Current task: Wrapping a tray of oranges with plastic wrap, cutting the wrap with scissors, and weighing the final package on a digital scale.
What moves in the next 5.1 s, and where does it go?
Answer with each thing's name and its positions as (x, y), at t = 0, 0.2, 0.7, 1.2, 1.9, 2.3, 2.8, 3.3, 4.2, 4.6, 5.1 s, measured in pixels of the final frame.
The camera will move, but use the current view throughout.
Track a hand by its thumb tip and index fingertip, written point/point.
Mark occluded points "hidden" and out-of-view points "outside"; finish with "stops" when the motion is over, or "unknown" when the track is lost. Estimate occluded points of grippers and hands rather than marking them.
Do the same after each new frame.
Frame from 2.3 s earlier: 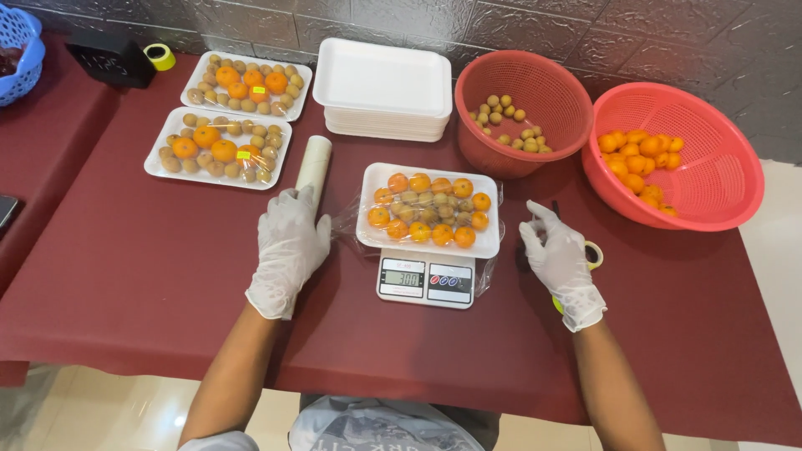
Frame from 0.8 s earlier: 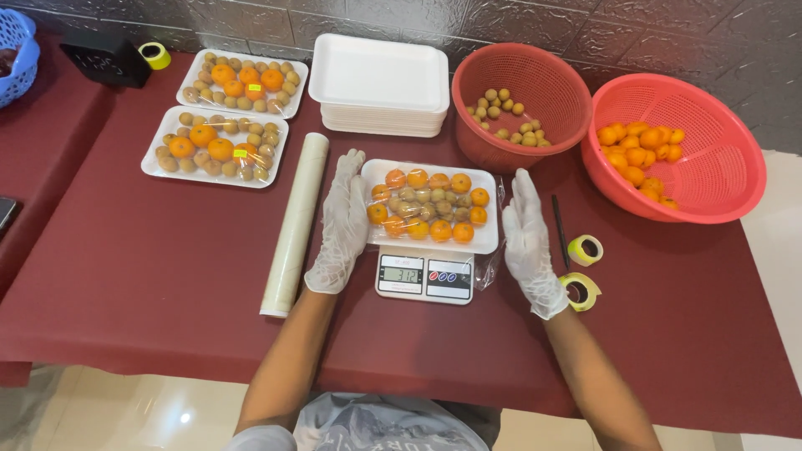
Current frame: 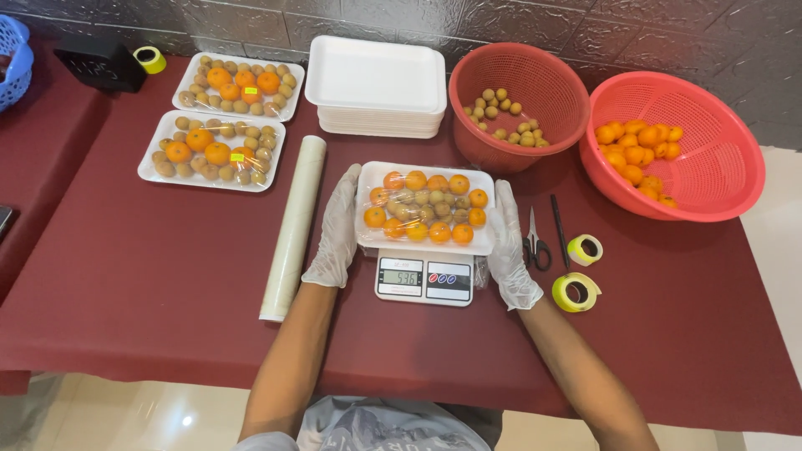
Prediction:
plastic-wrapped white tray of small brown fruit ringed by oranges: (425, 208) (426, 208) (429, 200) (441, 179) (434, 185) (433, 194) stops
left hand: (347, 182)/(356, 165) (353, 181)/(365, 166) (342, 171)/(362, 153) (370, 138)/(385, 127) (359, 159)/(369, 137) (362, 163)/(371, 140) (363, 167)/(373, 146) (369, 167)/(380, 150) (362, 167)/(372, 151) (359, 168)/(369, 153) (368, 172)/(380, 157)
right hand: (490, 213)/(502, 184) (495, 210)/(501, 185) (506, 184)/(494, 162) (522, 167)/(513, 146) (509, 179)/(504, 159) (503, 189)/(500, 169) (500, 196)/(503, 169) (511, 192)/(519, 156) (518, 187)/(513, 160) (508, 187)/(500, 170) (498, 185)/(485, 182)

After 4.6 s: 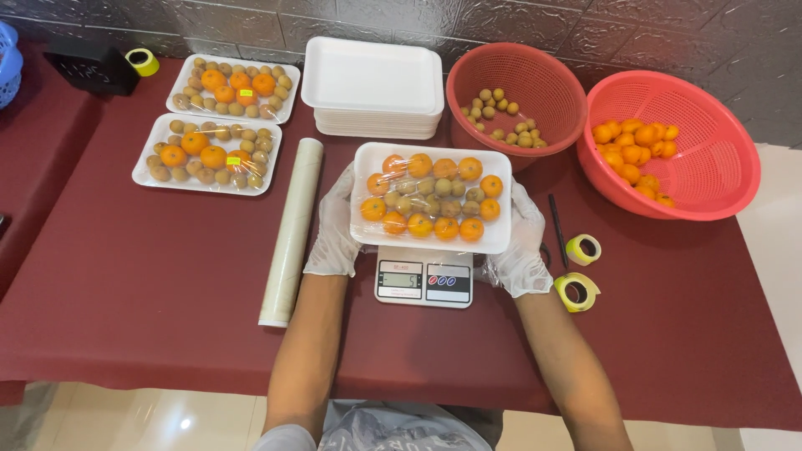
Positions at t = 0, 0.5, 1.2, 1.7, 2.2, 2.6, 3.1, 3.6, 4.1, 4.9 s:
left hand: (357, 170)/(366, 154) (366, 174)/(378, 159) (366, 177)/(380, 151) (368, 178)/(380, 152) (367, 178)/(379, 154) (369, 179)/(379, 155) (368, 179)/(378, 156) (367, 180)/(377, 158) (369, 182)/(377, 161) (374, 186)/(382, 166)
right hand: (506, 187)/(498, 169) (496, 186)/(483, 183) (492, 183)/(483, 183) (494, 183)/(489, 188) (494, 185)/(480, 181) (496, 184)/(481, 180) (499, 181)/(484, 177) (493, 176)/(476, 172) stops

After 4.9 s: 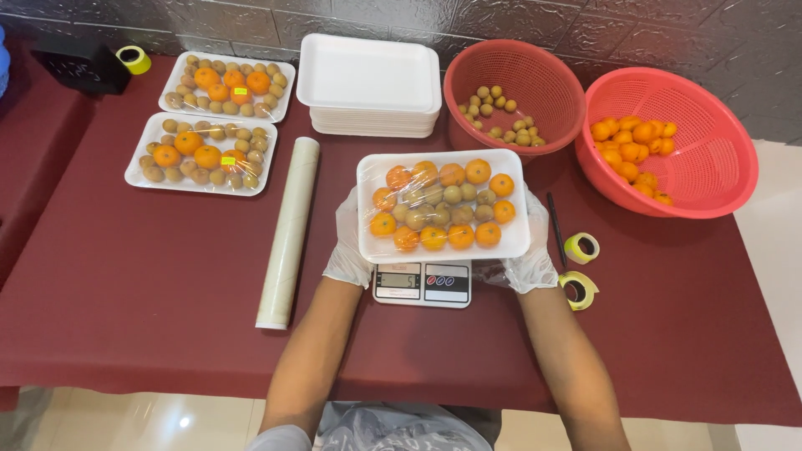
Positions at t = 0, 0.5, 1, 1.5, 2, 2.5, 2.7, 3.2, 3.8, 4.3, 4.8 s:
plastic-wrapped white tray of small brown fruit ringed by oranges: (442, 205) (416, 183) (397, 171) (399, 173) (400, 174) (411, 179) (414, 179) (423, 179) (418, 173) (449, 179) (469, 186)
left hand: (371, 186)/(379, 165) (354, 182)/(362, 163) (344, 180)/(352, 161) (343, 181)/(350, 163) (339, 184)/(346, 167) (347, 183)/(354, 167) (349, 183)/(356, 168) (363, 186)/(370, 172) (368, 189)/(374, 175) (395, 208)/(403, 195) (373, 183)/(414, 178)
right hand: (494, 170)/(477, 168) (516, 167)/(489, 159) (475, 201)/(481, 183) (470, 202)/(476, 195) (471, 197)/(478, 203) (483, 200)/(491, 206) (486, 199)/(497, 199) (477, 186)/(493, 182) (487, 195)/(491, 173) (505, 193)/(506, 156) (549, 171)/(501, 150)

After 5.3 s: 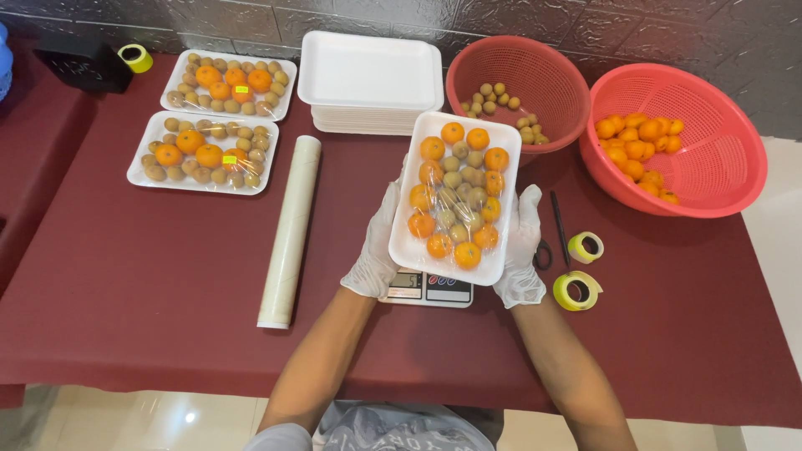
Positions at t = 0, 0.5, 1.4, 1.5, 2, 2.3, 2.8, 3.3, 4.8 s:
plastic-wrapped white tray of small brown fruit ringed by oranges: (455, 197) (462, 199) (426, 172) (421, 169) (409, 162) (405, 160) (395, 156) (391, 155) (388, 153)
left hand: (398, 176)/(427, 171) (402, 176)/(431, 178) (367, 172)/(401, 163) (360, 171)/(393, 161) (348, 166)/(381, 156) (342, 165)/(374, 152) (333, 166)/(364, 150) (328, 165)/(361, 148) (323, 164)/(354, 145)
right hand: (535, 170)/(487, 158) (541, 183)/(481, 162) (522, 178)/(468, 184) (524, 179)/(469, 186) (466, 230)/(470, 223) (467, 224)/(479, 218) (466, 221)/(460, 206) (460, 219)/(462, 213) (454, 221)/(460, 219)

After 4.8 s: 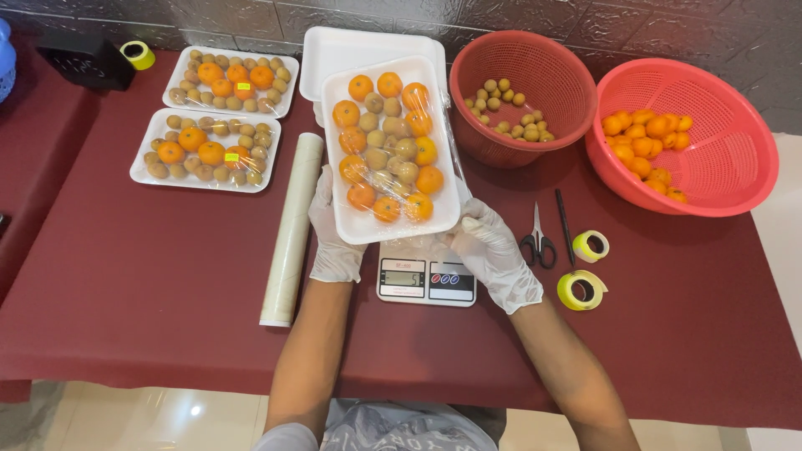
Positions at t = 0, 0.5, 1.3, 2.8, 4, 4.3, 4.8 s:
left hand: (324, 161)/(355, 142) (326, 162)/(358, 145) (323, 164)/(353, 144) (315, 166)/(359, 147) (333, 158)/(382, 139) (327, 164)/(366, 141) (332, 161)/(369, 138)
right hand: (457, 219)/(463, 216) (444, 219)/(459, 206) (429, 228)/(444, 204) (404, 256)/(399, 243) (385, 266)/(386, 251) (392, 269)/(392, 254) (402, 269)/(389, 253)

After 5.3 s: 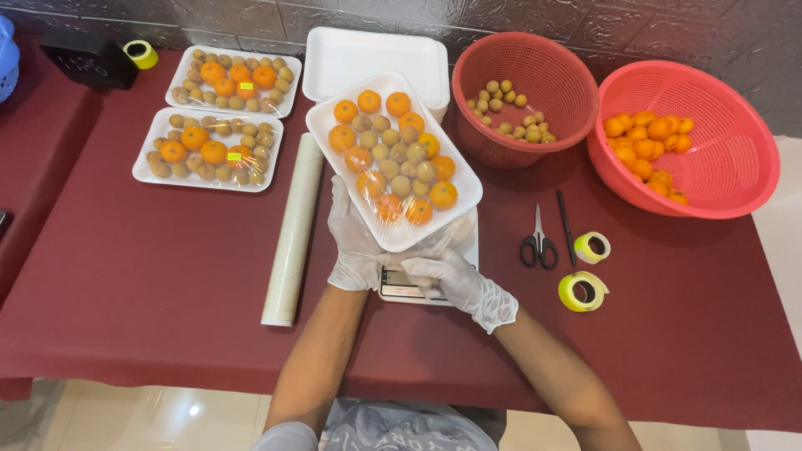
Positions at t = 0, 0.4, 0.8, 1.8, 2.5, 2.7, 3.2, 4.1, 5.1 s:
plastic-wrapped white tray of small brown fruit ringed by oranges: (393, 162) (397, 162) (401, 162) (420, 170) (395, 159) (406, 162) (413, 163) (442, 207) (434, 205)
left hand: (338, 165)/(378, 141) (338, 167)/(373, 144) (340, 167)/(379, 145) (360, 170)/(393, 151) (340, 172)/(367, 146) (350, 178)/(373, 153) (329, 168)/(364, 134) (357, 207)/(372, 197) (358, 218)/(354, 197)
right hand: (406, 270)/(391, 258) (403, 266)/(393, 255) (408, 256)/(413, 238) (420, 237)/(436, 190) (450, 222)/(442, 199) (446, 210)/(440, 189) (474, 200)/(466, 185) (507, 226)/(494, 202) (490, 199)/(494, 184)

